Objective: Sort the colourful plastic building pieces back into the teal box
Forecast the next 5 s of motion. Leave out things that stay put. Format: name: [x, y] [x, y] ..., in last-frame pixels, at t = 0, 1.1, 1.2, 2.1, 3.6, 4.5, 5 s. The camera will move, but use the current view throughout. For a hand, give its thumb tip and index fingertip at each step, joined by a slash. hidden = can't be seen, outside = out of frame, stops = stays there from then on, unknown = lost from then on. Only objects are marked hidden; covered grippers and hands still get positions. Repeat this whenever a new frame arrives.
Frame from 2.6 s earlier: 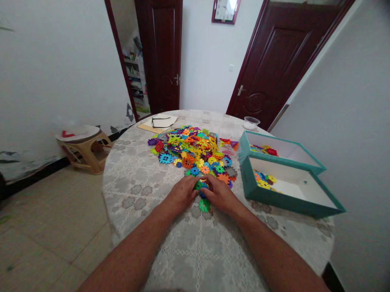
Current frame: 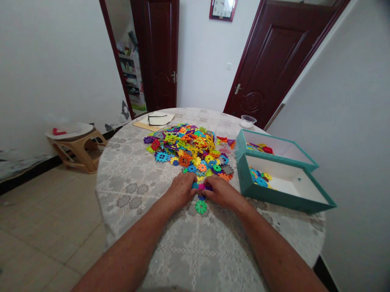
small blue disc: [201, 197] [201, 197] [201, 197] [201, 197] [201, 197] [193, 202] [203, 204]
left hand: [194, 190]/[196, 185] [198, 200]/[197, 187] [198, 197]/[196, 187] [194, 190]/[195, 185] [187, 212]/[195, 198] [193, 205]/[196, 200] [195, 206]/[196, 208]
right hand: [203, 193]/[205, 190] [210, 194]/[202, 187] [210, 194]/[204, 189] [207, 200]/[206, 193] [245, 168]/[242, 167] [204, 213]/[203, 207] [203, 211]/[201, 203]

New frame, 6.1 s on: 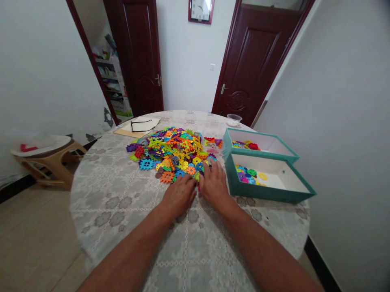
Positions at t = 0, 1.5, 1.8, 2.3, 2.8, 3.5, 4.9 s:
large orange gear: [209, 186] [209, 186] [209, 186] [209, 186] [196, 192] [206, 190] [181, 172]
large grey gear: hidden [195, 179] [197, 180] [206, 171] [193, 176] [183, 177] [173, 173]
left hand: [194, 191]/[197, 185] [189, 191]/[192, 182] [183, 188]/[189, 178] [175, 176]/[180, 170] [193, 183]/[194, 176] [183, 178]/[186, 177] [180, 176]/[179, 168]
right hand: [202, 176]/[202, 163] [198, 183]/[194, 173] [198, 184]/[194, 172] [202, 173]/[202, 175] [193, 180]/[195, 182] [207, 196]/[210, 189] [197, 187]/[198, 177]

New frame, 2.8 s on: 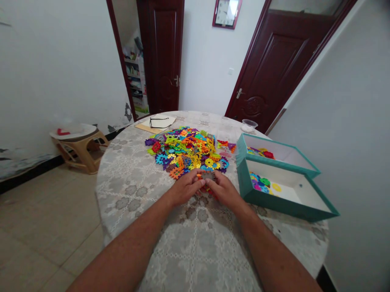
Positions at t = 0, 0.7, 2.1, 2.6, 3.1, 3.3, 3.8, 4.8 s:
large orange gear: [210, 191] [218, 191] [196, 170] [203, 171] [216, 173] [250, 151] hidden hidden
large grey gear: [207, 175] [197, 175] [187, 169] [192, 173] [202, 175] hidden hidden hidden
large lime green gear: [206, 184] [206, 184] [206, 181] [207, 177] [215, 179] [245, 156] hidden hidden
left hand: [206, 182]/[207, 175] [196, 176]/[199, 175] [194, 174]/[192, 166] [197, 177]/[200, 168] [198, 178]/[207, 173] [192, 174]/[198, 170] [193, 178]/[197, 175] [198, 188]/[203, 185]
right hand: [207, 180]/[208, 181] [218, 197]/[220, 191] [208, 187]/[209, 177] [209, 178]/[204, 169] [215, 179]/[213, 174] [245, 157]/[244, 150] [242, 158]/[238, 152] [220, 193]/[223, 189]

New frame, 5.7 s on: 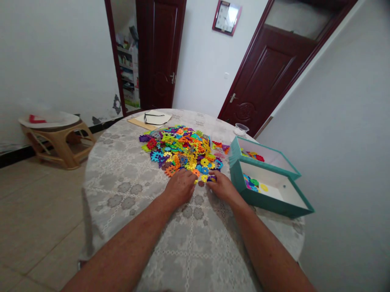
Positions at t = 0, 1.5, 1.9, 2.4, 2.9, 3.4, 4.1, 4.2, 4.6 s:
dark blue gear: hidden hidden [180, 177] [180, 177] [192, 179] [196, 178] [194, 180] [212, 175] hidden
large purple gear: hidden hidden hidden hidden hidden [186, 172] [184, 169] [178, 163] [173, 160]
left hand: [193, 185]/[195, 183] [188, 174]/[190, 171] [173, 167]/[167, 169] [185, 176]/[179, 173] [187, 179]/[185, 176] [192, 179]/[193, 173] [190, 175]/[191, 169] [185, 166]/[184, 160] [171, 159]/[173, 155]
right hand: [208, 184]/[207, 175] [204, 182]/[204, 179] [201, 185]/[201, 185] [202, 187]/[201, 185] [201, 188]/[196, 185] [198, 185]/[194, 177] [199, 187]/[201, 188] [211, 176]/[213, 178] [249, 167]/[249, 160]

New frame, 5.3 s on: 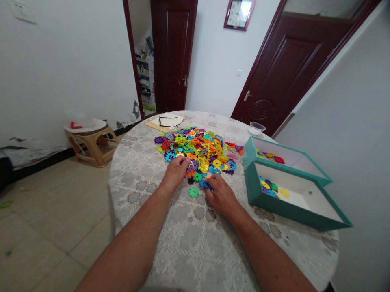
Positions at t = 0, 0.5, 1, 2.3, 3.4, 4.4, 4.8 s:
large purple gear: [188, 165] [189, 165] [189, 165] [188, 169] [186, 166] [190, 172] [198, 175]
bright blue gear: [205, 185] [214, 182] [211, 183] [200, 181] hidden hidden hidden
large grey-blue gear: hidden [204, 184] [204, 184] [204, 184] [204, 184] [209, 175] [204, 179]
left hand: [190, 160]/[191, 163] [190, 160]/[191, 163] [190, 160]/[190, 161] [190, 160]/[190, 161] [187, 163]/[187, 158] [194, 163]/[193, 161] [200, 184]/[208, 169]
right hand: [209, 189]/[203, 185] [216, 182]/[213, 181] [212, 184]/[209, 182] [203, 183]/[201, 184] [283, 174]/[279, 174] [209, 183]/[210, 170] [204, 187]/[204, 171]

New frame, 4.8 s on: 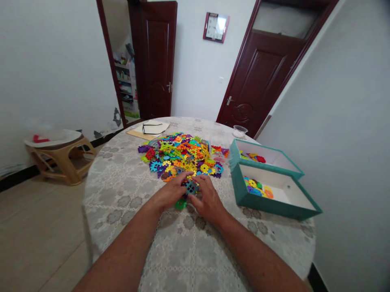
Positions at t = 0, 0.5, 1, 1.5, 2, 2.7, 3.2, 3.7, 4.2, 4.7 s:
large purple gear: [185, 183] [217, 171] hidden hidden hidden hidden hidden hidden hidden hidden
large grey-blue gear: [191, 187] [216, 174] hidden hidden hidden hidden hidden hidden hidden hidden
yellow gear: [197, 188] [197, 188] [197, 188] [197, 190] [199, 190] [193, 190] [200, 187] [195, 196] [192, 203] [187, 204]
green gear: [183, 185] [183, 185] [183, 185] [183, 185] [189, 187] [184, 189] [187, 190] [183, 197] [177, 205] hidden
left hand: [188, 192]/[195, 176] [187, 181]/[190, 171] [176, 185]/[178, 181] [184, 192]/[185, 185] [186, 194]/[191, 186] [182, 183]/[183, 181] [183, 186]/[183, 180] [182, 186]/[183, 181] [180, 186]/[184, 180] [179, 191]/[181, 184]
right hand: [192, 195]/[191, 179] [213, 177]/[211, 170] [255, 153]/[254, 146] [199, 192]/[199, 189] [199, 192]/[196, 186] [192, 194]/[191, 184] [198, 188]/[197, 190] [193, 197]/[190, 188] [188, 205]/[185, 203] [183, 209]/[184, 202]

